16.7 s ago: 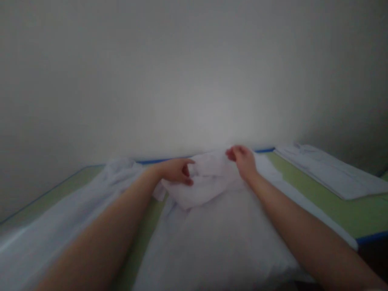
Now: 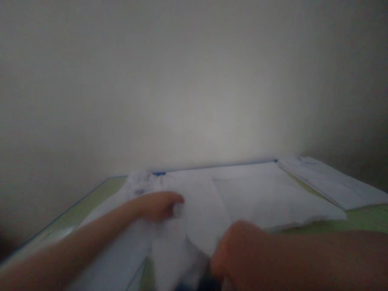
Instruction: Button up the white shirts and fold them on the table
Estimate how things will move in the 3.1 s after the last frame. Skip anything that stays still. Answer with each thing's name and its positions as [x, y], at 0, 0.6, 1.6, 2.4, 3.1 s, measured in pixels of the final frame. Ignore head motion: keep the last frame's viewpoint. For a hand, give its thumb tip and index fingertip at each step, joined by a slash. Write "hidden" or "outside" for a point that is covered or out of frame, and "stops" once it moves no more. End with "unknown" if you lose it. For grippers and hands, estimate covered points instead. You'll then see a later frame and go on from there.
left hand: [170, 212]/[184, 204] [180, 179]/[183, 179] [184, 170]/[182, 174] [184, 169]/[179, 173] [182, 171]/[177, 175]
right hand: outside [285, 156]/[273, 151] unknown

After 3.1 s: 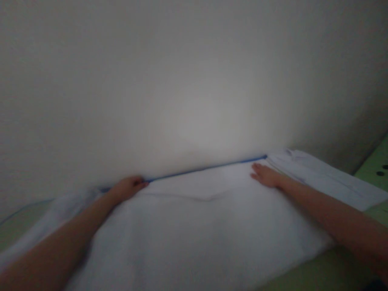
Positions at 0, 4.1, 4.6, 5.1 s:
white long-sleeved shirt: [209, 226] [212, 229] [204, 250] [194, 261]
right hand: [250, 176]/[251, 167] [268, 192]/[265, 186] [188, 201]/[187, 204] [178, 147]/[176, 147]

